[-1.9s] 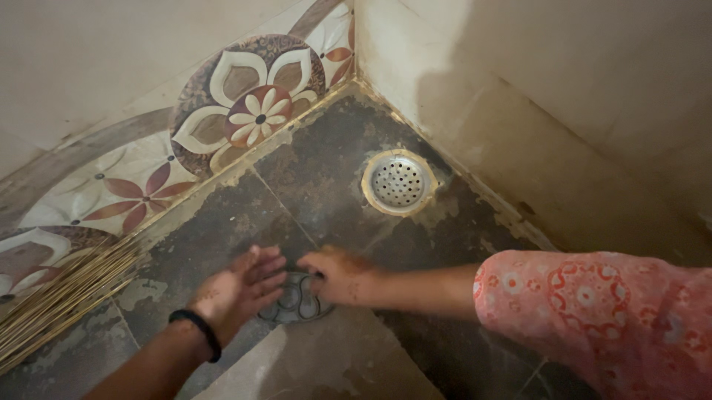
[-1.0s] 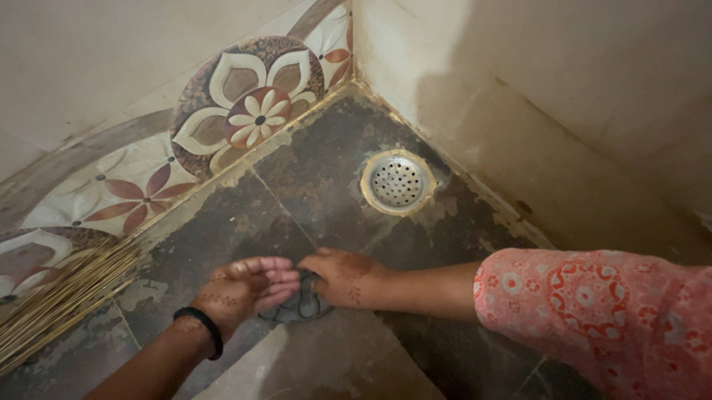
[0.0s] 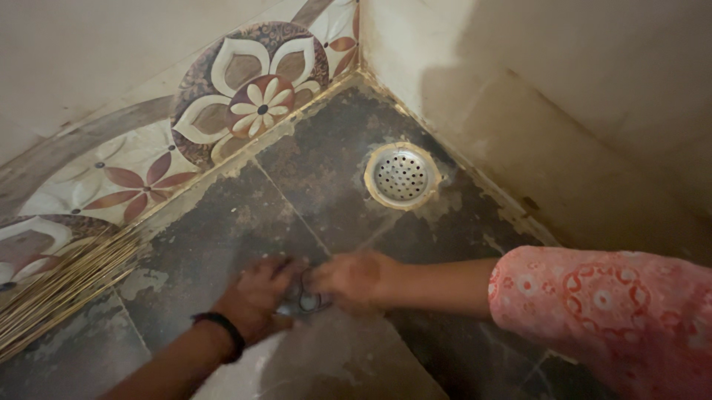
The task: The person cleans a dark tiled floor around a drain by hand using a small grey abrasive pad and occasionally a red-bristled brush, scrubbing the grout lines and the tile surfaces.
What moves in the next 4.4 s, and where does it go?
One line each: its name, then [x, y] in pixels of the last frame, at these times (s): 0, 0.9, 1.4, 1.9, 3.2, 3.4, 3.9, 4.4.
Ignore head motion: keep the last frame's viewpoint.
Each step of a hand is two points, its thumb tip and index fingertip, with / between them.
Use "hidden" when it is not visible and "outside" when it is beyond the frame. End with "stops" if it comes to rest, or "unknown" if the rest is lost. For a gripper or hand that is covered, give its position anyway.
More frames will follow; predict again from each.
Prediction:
small grey oval scrub brush: [298, 298] [319, 269] [295, 242] [258, 245] [289, 278] [254, 259] [287, 286] [275, 301]
left hand: [293, 323]/[297, 266] [320, 301]/[315, 249] [313, 270]/[298, 221] [287, 264]/[259, 218] [308, 303]/[301, 255] [278, 285]/[264, 234] [304, 310]/[294, 264] [291, 327]/[279, 269]
right hand: [337, 296]/[312, 287] [376, 282]/[364, 276] [383, 282]/[355, 270] [381, 285]/[354, 272] [383, 304]/[338, 294] [383, 306]/[337, 295] [365, 299]/[336, 299] [345, 307]/[320, 306]

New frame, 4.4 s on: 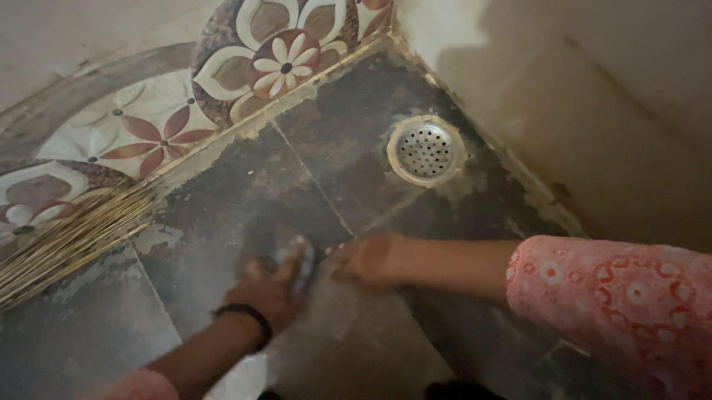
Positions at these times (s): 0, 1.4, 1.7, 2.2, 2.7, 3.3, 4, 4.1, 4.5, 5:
small grey oval scrub brush: [291, 268] [244, 246] [226, 209] [353, 234] [274, 177] [284, 180] [333, 214] [332, 213] [328, 195] [300, 139]
left hand: [306, 295]/[297, 237] [269, 278]/[250, 221] [248, 244]/[237, 194] [347, 271]/[364, 219] [294, 217]/[282, 158] [297, 219]/[289, 159] [338, 250]/[346, 194] [335, 249]/[347, 194] [328, 233]/[339, 177] [303, 174]/[306, 124]
right hand: [361, 281]/[335, 277] [342, 265]/[320, 261] [360, 259]/[353, 255] [396, 253]/[376, 250] [406, 253]/[374, 243] [403, 248]/[372, 240] [407, 251]/[374, 239] [407, 252]/[374, 239] [400, 243]/[371, 236] [373, 219]/[337, 200]

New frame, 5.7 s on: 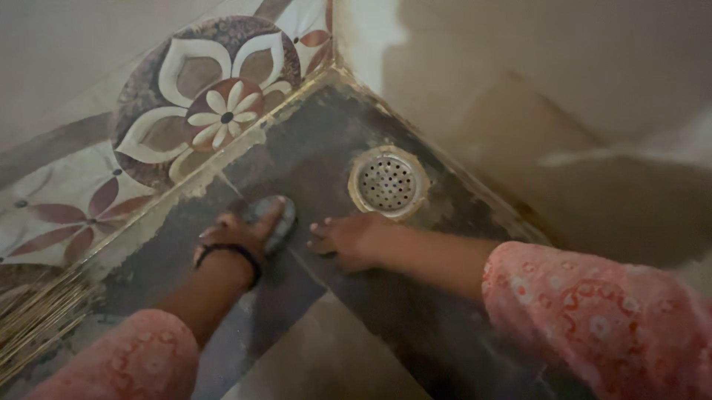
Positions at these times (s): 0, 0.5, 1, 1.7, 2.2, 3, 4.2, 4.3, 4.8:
small grey oval scrub brush: [268, 222] [343, 294] [373, 294] [288, 196] [263, 171] [371, 278] [388, 257] [388, 260] [461, 240]
left hand: [261, 255]/[277, 204] [340, 344]/[354, 277] [372, 341]/[384, 281] [308, 224]/[293, 171] [289, 201]/[266, 149] [378, 308]/[367, 251] [372, 252]/[386, 258] [367, 256]/[376, 263] [345, 268]/[354, 251]
right hand: [343, 261]/[311, 246] [398, 281]/[374, 270] [404, 281]/[381, 269] [365, 255]/[338, 238] [380, 258]/[350, 239] [413, 277]/[402, 255] [374, 249]/[368, 212] [381, 282]/[374, 232] [457, 269]/[436, 228]

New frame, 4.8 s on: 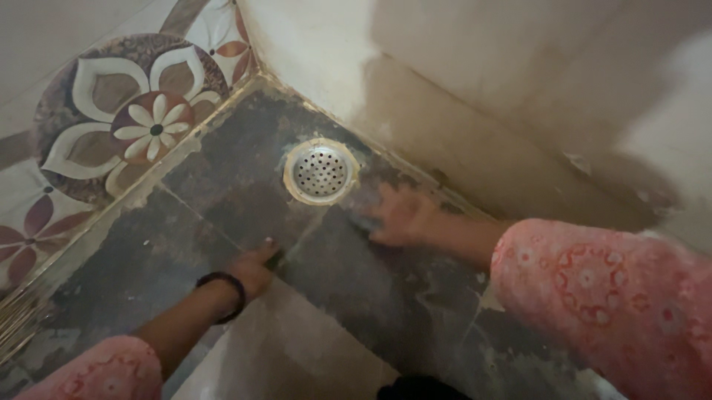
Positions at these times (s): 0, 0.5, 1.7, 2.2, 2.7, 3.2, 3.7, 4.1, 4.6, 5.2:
small grey oval scrub brush: [373, 217] [339, 251] [311, 257] [355, 195] [364, 176] [347, 172] [327, 182] [321, 171] [341, 166] [334, 175]
left hand: [274, 262]/[285, 245] [264, 280]/[295, 264] [264, 269]/[284, 245] [260, 257]/[289, 232] [258, 245]/[285, 228] [266, 237]/[288, 222] [261, 232]/[291, 209] stops
right hand: [370, 244]/[350, 209] [351, 277]/[318, 249] [325, 289]/[297, 253] [356, 221]/[347, 188] [356, 202]/[352, 165] [343, 201]/[332, 168] [325, 211]/[311, 179] [310, 200]/[306, 163] [333, 196]/[327, 160] [328, 203]/[314, 172]

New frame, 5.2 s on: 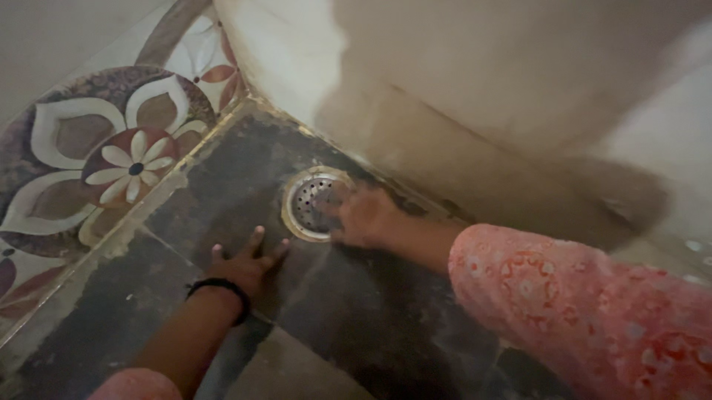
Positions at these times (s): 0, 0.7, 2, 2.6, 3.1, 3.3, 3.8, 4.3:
small grey oval scrub brush: [337, 207] [309, 229] [224, 267] [237, 207] [222, 208] [250, 172] [206, 191] [182, 208]
left hand: [261, 274]/[288, 244] [258, 284]/[282, 240] [184, 313]/[196, 272] [144, 337]/[183, 285] [146, 316]/[186, 272] [161, 310]/[186, 266] [173, 288]/[183, 240] [169, 279]/[186, 238]
right hand: [332, 238]/[316, 204] [318, 260]/[289, 228] [248, 301]/[208, 270] [233, 242]/[225, 192] [228, 239]/[206, 195] [242, 202]/[238, 157] [218, 223]/[191, 181] [195, 240]/[166, 198]

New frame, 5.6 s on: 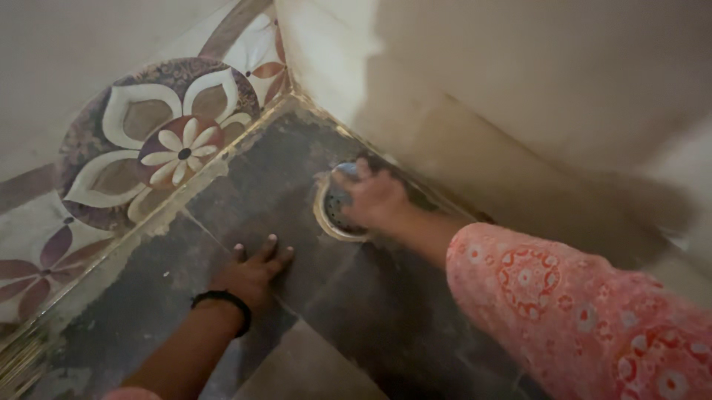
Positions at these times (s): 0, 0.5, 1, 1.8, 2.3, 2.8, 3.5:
small grey oval scrub brush: [349, 184] [372, 197] [382, 208] [405, 211] [406, 255] [384, 224] [392, 238]
left hand: [269, 278]/[290, 252] [266, 274]/[299, 248] [290, 278]/[316, 246] [305, 266]/[326, 237] [304, 269]/[328, 238] [318, 276]/[332, 245] [323, 280]/[329, 253]
right hand: [341, 213]/[335, 172] [371, 228]/[357, 192] [384, 242]/[363, 207] [404, 243]/[387, 204] [416, 292]/[384, 255] [382, 258]/[365, 221] [396, 271]/[375, 230]

